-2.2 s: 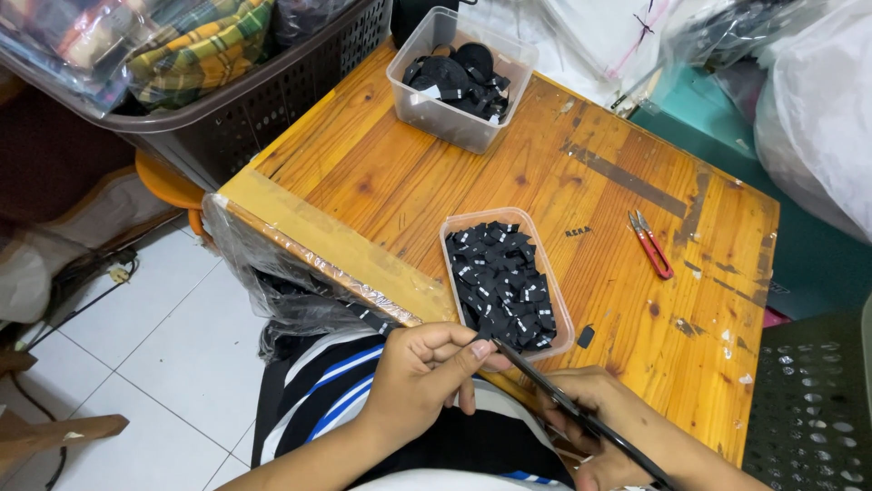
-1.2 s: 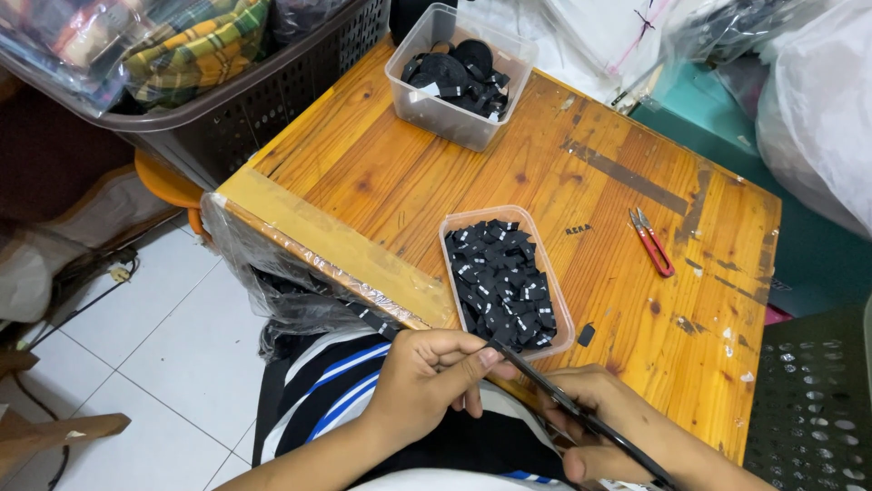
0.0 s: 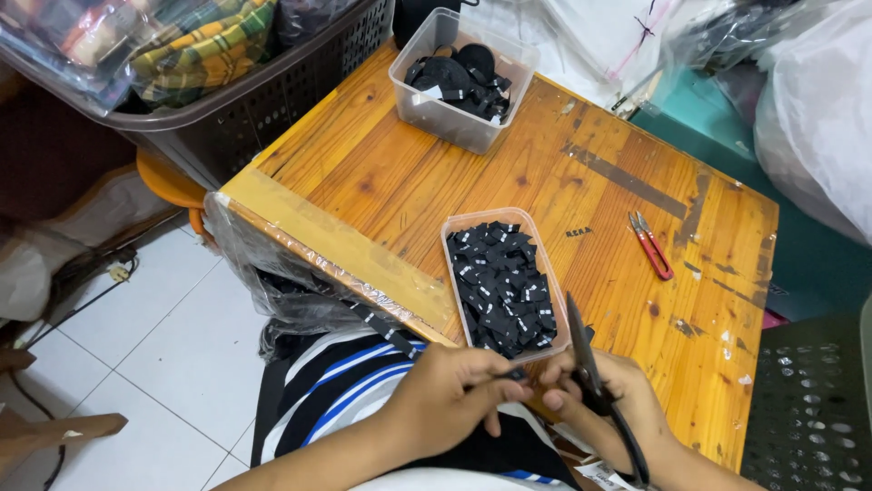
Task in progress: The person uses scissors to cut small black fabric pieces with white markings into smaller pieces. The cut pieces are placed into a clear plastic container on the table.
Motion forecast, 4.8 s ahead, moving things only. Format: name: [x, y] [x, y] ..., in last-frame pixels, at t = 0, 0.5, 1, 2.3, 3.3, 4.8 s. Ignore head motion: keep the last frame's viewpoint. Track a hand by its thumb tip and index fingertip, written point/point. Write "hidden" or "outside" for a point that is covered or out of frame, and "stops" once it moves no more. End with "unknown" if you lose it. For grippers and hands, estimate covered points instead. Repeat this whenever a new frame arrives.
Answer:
large black scissors: [594, 385] [607, 373] [575, 405] [553, 403] [580, 382] [564, 418]
black fabric label strip with white markings: [396, 337] [393, 339] [374, 319] [378, 328] [385, 335] [374, 321]
left hand: [522, 390]/[522, 396] [522, 387]/[524, 396] [477, 335]/[487, 335] [493, 352]/[505, 365] [504, 359]/[504, 375] [475, 335]/[490, 347]
right hand: [544, 392]/[546, 387] [562, 367]/[564, 377] [586, 445]/[550, 432] [569, 408]/[536, 435] [559, 392]/[534, 387] [552, 465]/[537, 440]

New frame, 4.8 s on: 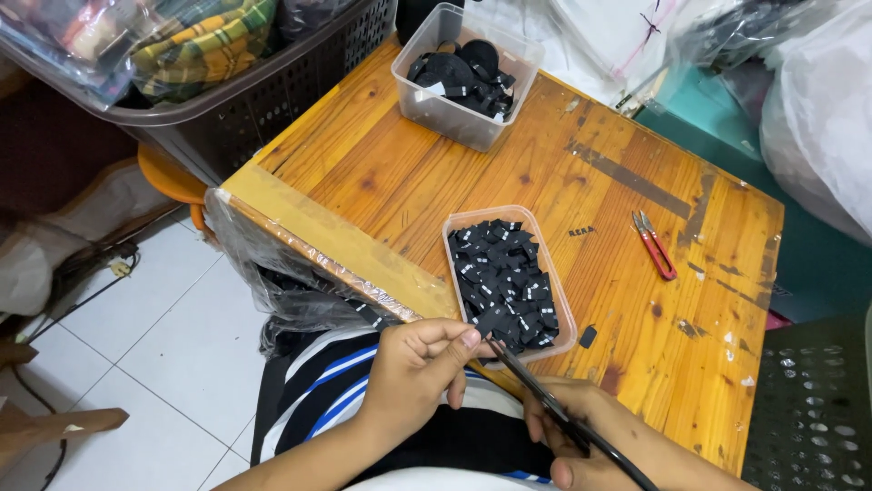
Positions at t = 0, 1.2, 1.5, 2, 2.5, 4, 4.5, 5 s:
large black scissors: [567, 420] [560, 408] [588, 387] [595, 393] [580, 413] [557, 405] [593, 391] [604, 379]
black fabric label strip with white markings: [376, 321] [382, 324] [390, 334] [401, 343] [377, 319] [380, 322] [395, 337] [393, 338]
left hand: [477, 336]/[492, 348] [495, 343]/[508, 363] [503, 367]/[515, 348] [525, 405]/[530, 381] [477, 339]/[475, 346] [495, 350]/[506, 365] [517, 385]/[512, 391] [519, 388]/[516, 391]
right hand: [555, 468]/[539, 442] [532, 412]/[548, 438] [547, 395]/[542, 393] [543, 389]/[549, 394] [532, 467]/[539, 424] [549, 411]/[553, 438] [541, 393]/[543, 377] [563, 379]/[555, 376]

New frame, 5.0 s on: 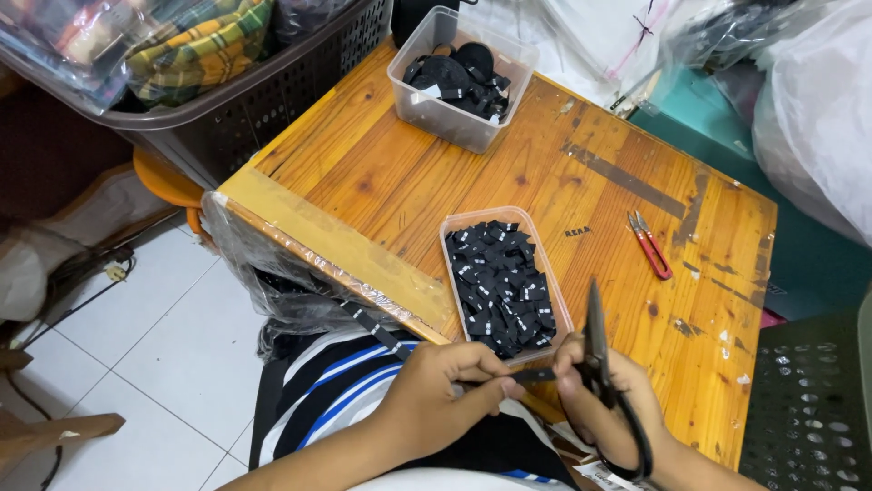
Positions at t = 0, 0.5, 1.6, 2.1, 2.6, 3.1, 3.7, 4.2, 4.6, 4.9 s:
large black scissors: [601, 379] [570, 413] [570, 414] [563, 401] [572, 394] [597, 379] [567, 415] stops
black fabric label strip with white markings: [390, 340] [368, 319] [380, 328] [377, 327] [398, 345] [396, 340] [366, 316] [369, 318] [372, 318] [376, 320]
left hand: [516, 389]/[513, 392] [470, 338]/[471, 352] [495, 357]/[497, 367] [494, 337]/[504, 349] [518, 406]/[517, 373] [523, 399]/[517, 387] [465, 336]/[467, 337] [470, 339]/[470, 345] [487, 349]/[495, 357] [492, 345]/[501, 358]
right hand: [559, 379]/[552, 376] [565, 486]/[530, 429] [540, 440]/[552, 437] [522, 406]/[557, 425] [526, 394]/[529, 400] [546, 378]/[547, 386] [538, 489]/[527, 428] [577, 482]/[536, 433] [574, 480]/[539, 433] [562, 466]/[547, 435]

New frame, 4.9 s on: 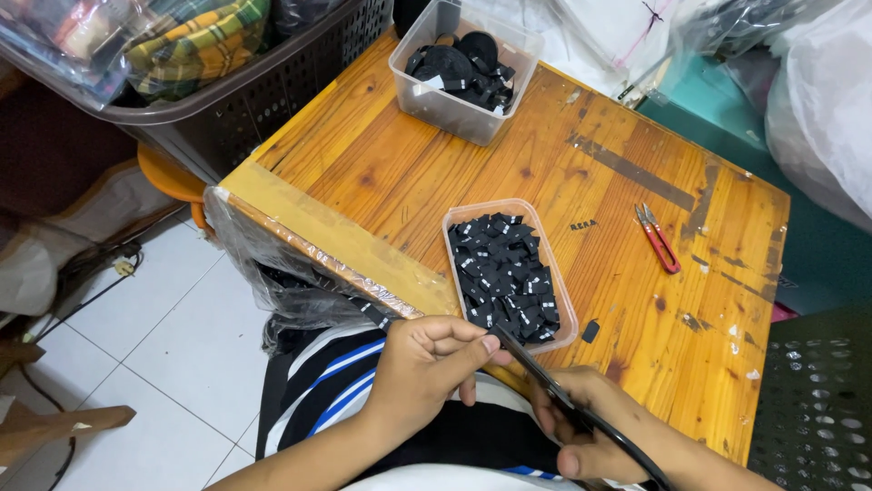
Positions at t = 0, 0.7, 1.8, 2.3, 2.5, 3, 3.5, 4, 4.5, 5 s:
large black scissors: [570, 406] [568, 410] [586, 392] [602, 391] [578, 405] [575, 409] [566, 410] [561, 404] [587, 387] [588, 387]
black fabric label strip with white markings: [377, 316] [380, 321] [401, 340] [381, 322] [368, 312] [371, 315] [377, 320] [380, 319] [400, 337] [402, 337]
left hand: [495, 341]/[504, 355] [497, 347]/[502, 362] [525, 403]/[521, 394] [496, 355]/[505, 359] [473, 330]/[480, 338] [481, 344]/[488, 346] [498, 351]/[506, 367] [498, 348]/[506, 364] [517, 389]/[512, 375] [532, 409]/[521, 393]
right hand: [565, 465]/[551, 432] [535, 430]/[551, 431] [535, 386]/[541, 394] [605, 477]/[559, 396] [575, 484]/[545, 428] [562, 473]/[541, 432] [527, 439]/[558, 431] [523, 415]/[561, 426] [532, 388]/[532, 381] [531, 387]/[542, 385]

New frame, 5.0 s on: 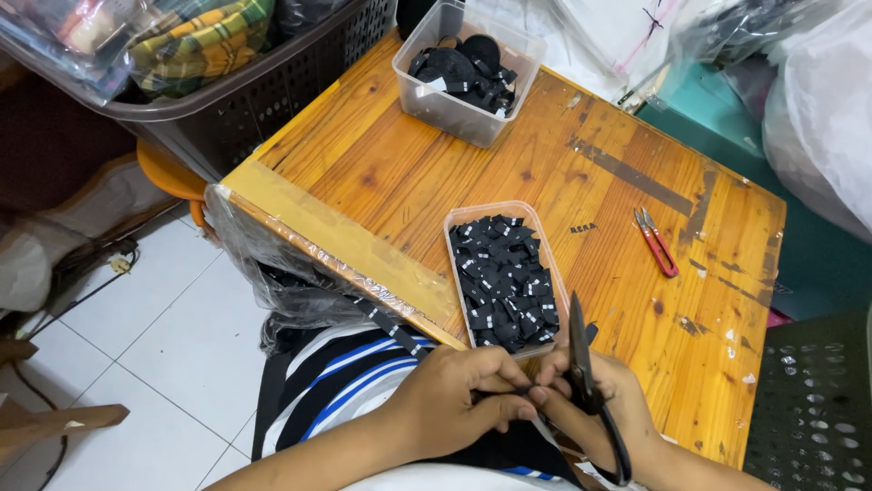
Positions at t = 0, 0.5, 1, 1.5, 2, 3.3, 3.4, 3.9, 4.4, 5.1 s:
large black scissors: [589, 390] [593, 394] [572, 415] [569, 413] [561, 406] [594, 376] [591, 378] [579, 386] [610, 367] [560, 405]
black fabric label strip with white markings: [403, 338] [378, 317] [374, 316] [378, 319] [380, 321] [394, 334] [396, 335] [401, 338] [384, 322] [375, 316]
left hand: [534, 411]/[523, 395] [485, 349]/[482, 345] [480, 344]/[486, 355] [488, 352]/[494, 368] [493, 350]/[505, 368] [520, 380]/[520, 386] [522, 381]/[522, 388] [526, 389]/[521, 398] [496, 357]/[501, 361] [486, 341]/[491, 342]
right hand: [531, 390]/[542, 387] [597, 476]/[562, 414] [563, 479]/[544, 435] [561, 468]/[547, 441] [537, 416]/[557, 438] [544, 369]/[550, 382] [539, 379]/[538, 370] [524, 384]/[534, 384] [579, 408]/[566, 356] [557, 470]/[544, 432]

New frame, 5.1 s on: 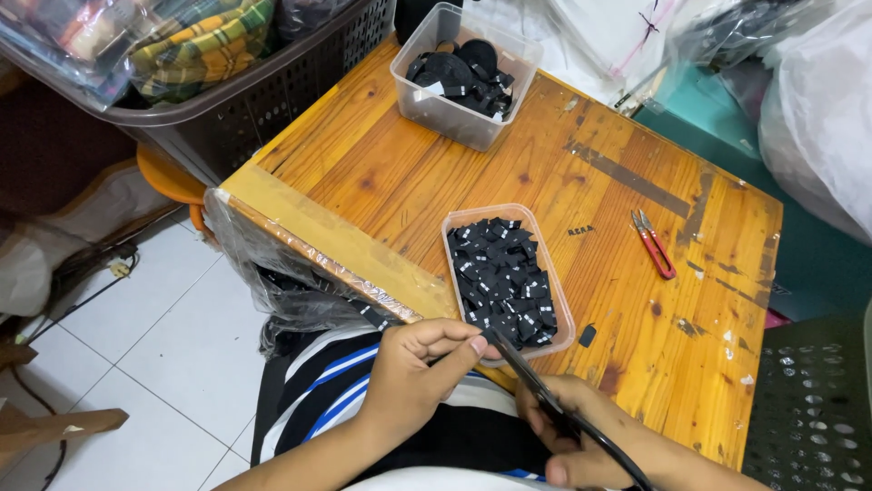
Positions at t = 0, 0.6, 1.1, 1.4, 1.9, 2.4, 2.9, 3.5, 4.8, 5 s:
large black scissors: [559, 408] [551, 400] [576, 392] [581, 390] [595, 383] [560, 411] [555, 405] [550, 402] stops
black fabric label strip with white markings: [375, 319] [375, 319] [380, 324] [399, 340] [388, 333] [366, 316] [374, 322] stops
left hand: [485, 344]/[490, 345] [486, 339]/[498, 350] [492, 350]/[491, 357] [530, 398]/[519, 407] [504, 366]/[506, 375] [469, 331]/[477, 330] [490, 345]/[498, 350] [490, 342]/[496, 349] stops
right hand: [556, 473]/[543, 435] [537, 405]/[535, 431] [532, 393]/[541, 407] [526, 387]/[536, 392] [555, 428]/[559, 389] [559, 478]/[535, 429] [536, 455]/[551, 432] [529, 412]/[548, 429] [518, 402]/[543, 426] [518, 402]/[545, 429]

